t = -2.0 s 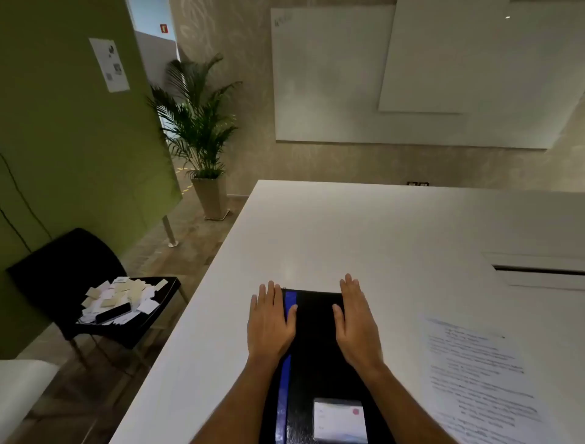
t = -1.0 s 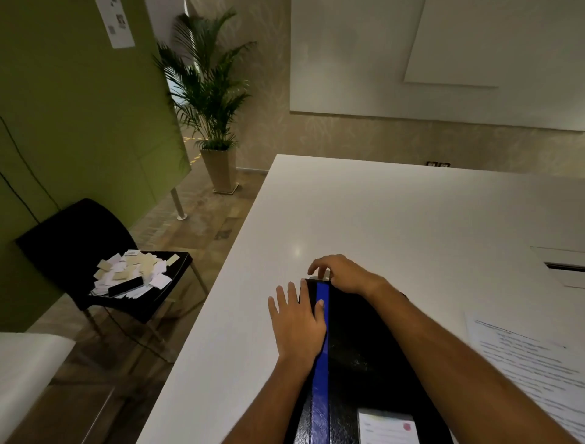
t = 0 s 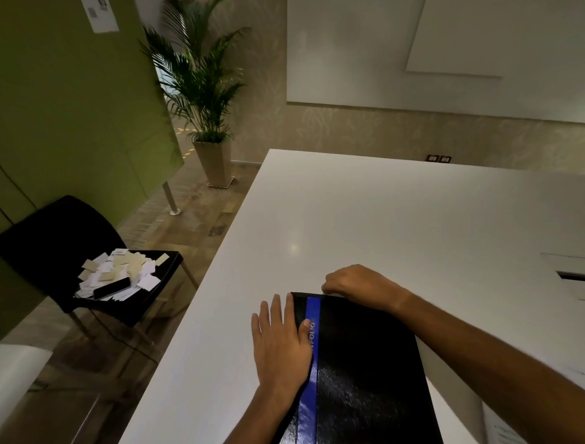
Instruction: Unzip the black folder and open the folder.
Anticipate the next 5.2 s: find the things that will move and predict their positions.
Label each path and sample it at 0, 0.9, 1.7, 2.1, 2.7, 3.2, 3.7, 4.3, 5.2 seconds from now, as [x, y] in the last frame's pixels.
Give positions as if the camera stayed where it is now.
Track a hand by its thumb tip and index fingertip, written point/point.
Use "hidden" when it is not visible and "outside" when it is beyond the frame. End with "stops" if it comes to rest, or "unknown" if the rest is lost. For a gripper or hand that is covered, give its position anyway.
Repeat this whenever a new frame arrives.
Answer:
black zip folder with blue stripe: [355, 394] [346, 405] [343, 400] [346, 403] [351, 419] [351, 416] [354, 419] [357, 417] [358, 422]
left hand: [305, 298]/[288, 275] [447, 370]/[384, 308] [425, 351]/[381, 308] [424, 355]/[381, 308] outside/[427, 438] outside outside outside outside
right hand: [330, 296]/[331, 295] [398, 305]/[398, 309] [439, 353]/[440, 364] [459, 415]/[455, 424] outside outside outside outside outside

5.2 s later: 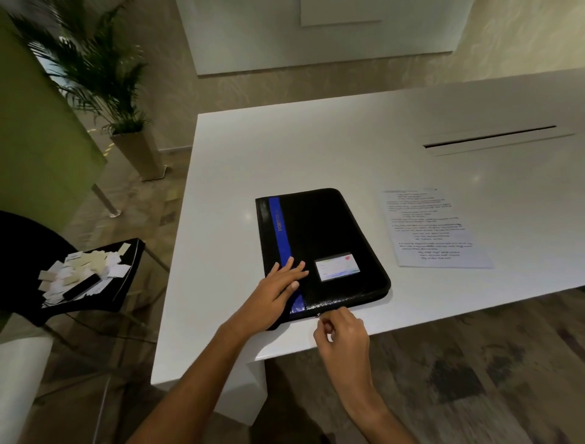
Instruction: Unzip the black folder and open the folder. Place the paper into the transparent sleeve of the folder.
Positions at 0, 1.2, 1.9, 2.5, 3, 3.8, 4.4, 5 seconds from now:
black zip folder with blue stripe: [317, 249] [319, 240] [268, 254] [260, 259] [255, 247] stops
left hand: [295, 282]/[305, 268] [311, 284]/[309, 247] [225, 284]/[180, 275] [188, 320]/[189, 296] [298, 256]/[299, 248] [382, 208]/[373, 201] [423, 217]/[389, 205] [424, 214]/[386, 204]
right hand: [319, 332]/[320, 329] [274, 347]/[274, 339] [308, 319]/[308, 317] [307, 321]/[304, 315] [315, 302]/[315, 303] [466, 216]/[480, 217] [444, 214]/[460, 214] [446, 208]/[461, 202]

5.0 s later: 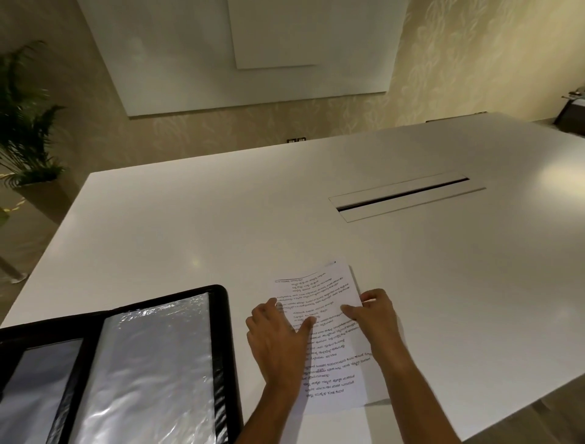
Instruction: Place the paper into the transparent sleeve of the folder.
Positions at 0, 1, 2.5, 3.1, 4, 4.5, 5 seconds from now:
printed white paper sheets: [327, 334] [319, 267] [234, 276] [200, 208] [156, 230] [144, 238] [140, 245]
left hand: [318, 318]/[274, 306] [293, 277]/[283, 263] [140, 321]/[140, 323] [166, 304]/[166, 305] [170, 295]/[171, 297] [149, 307]/[143, 307] [115, 314]/[123, 313]
right hand: [341, 310]/[359, 300] [349, 278]/[350, 261] [260, 288]/[261, 282] [222, 230]/[225, 220] [189, 231]/[185, 227] [176, 234]/[173, 230] [173, 236]/[170, 230]

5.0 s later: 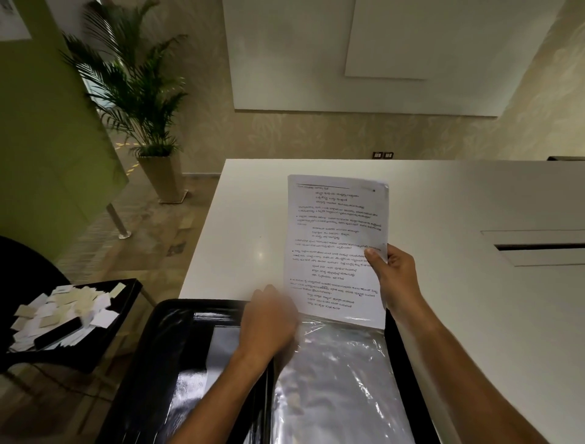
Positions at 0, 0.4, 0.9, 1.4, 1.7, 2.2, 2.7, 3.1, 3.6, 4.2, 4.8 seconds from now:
printed white paper sheets: [336, 250] [328, 252] [328, 254] [324, 261] [334, 245] [327, 252] [330, 252] [327, 254] [322, 262] [323, 265] [326, 256]
left hand: [292, 312]/[295, 311] [287, 317]/[291, 318] [289, 318]/[291, 317] [290, 319]/[291, 318] [290, 314]/[291, 314] [291, 315]/[288, 314] [288, 316]/[288, 314] [290, 314]/[290, 314] [290, 311]/[290, 311] [330, 310]/[323, 311] [370, 326]/[365, 324]
right hand: [368, 247]/[362, 240] [360, 244]/[354, 237] [358, 255]/[349, 240] [354, 250]/[348, 240] [366, 240]/[364, 227] [358, 242]/[354, 229] [360, 243]/[357, 230] [358, 246]/[351, 229] [353, 249]/[344, 239] [354, 256]/[347, 244] [355, 247]/[350, 244]

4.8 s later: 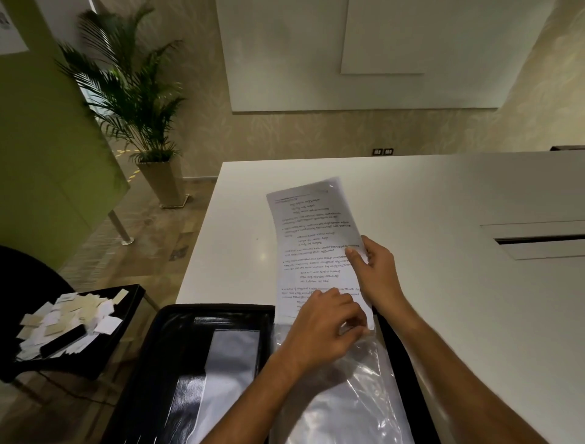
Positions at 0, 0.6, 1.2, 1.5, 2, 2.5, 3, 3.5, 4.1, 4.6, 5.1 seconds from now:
printed white paper sheets: [320, 256] [356, 236] [367, 225] [345, 231] [322, 260] [320, 270] [328, 270] [333, 269] [321, 265] [316, 261] [325, 268]
left hand: [365, 326]/[360, 324] [353, 318]/[351, 324] [370, 327]/[358, 327] [369, 323]/[360, 330] [362, 317]/[353, 319] [350, 327]/[340, 323] [347, 323]/[340, 322] [313, 315]/[310, 313] [285, 313]/[286, 315] [281, 326]/[287, 318] [330, 312]/[314, 304]
right hand: [349, 247]/[343, 244] [383, 245]/[380, 235] [401, 240]/[399, 236] [378, 245]/[374, 242] [360, 254]/[351, 252] [358, 265]/[345, 253] [368, 266]/[354, 251] [362, 263]/[360, 247] [353, 249]/[346, 234] [346, 250]/[338, 236] [352, 262]/[344, 251]

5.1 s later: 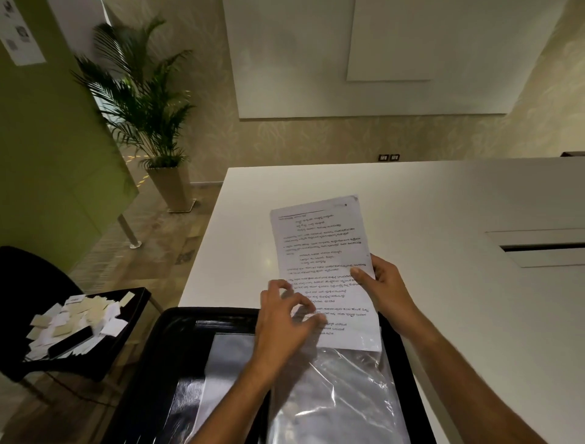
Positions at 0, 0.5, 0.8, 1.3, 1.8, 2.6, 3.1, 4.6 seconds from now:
printed white paper sheets: [324, 273] [329, 273] [327, 272] [319, 284] [332, 333] [330, 350] [330, 362] [334, 401]
left hand: [329, 317]/[313, 309] [365, 310]/[358, 312] [375, 332]/[364, 322] [362, 302]/[360, 306] [322, 331]/[313, 324] [318, 332]/[308, 329] [318, 326]/[306, 322] [309, 325]/[316, 306]
right hand: [352, 267]/[344, 257] [358, 267]/[352, 254] [357, 265]/[352, 252] [350, 276]/[344, 263] [361, 325]/[349, 310] [349, 291]/[356, 265] [354, 300]/[340, 278] [341, 319]/[337, 316]

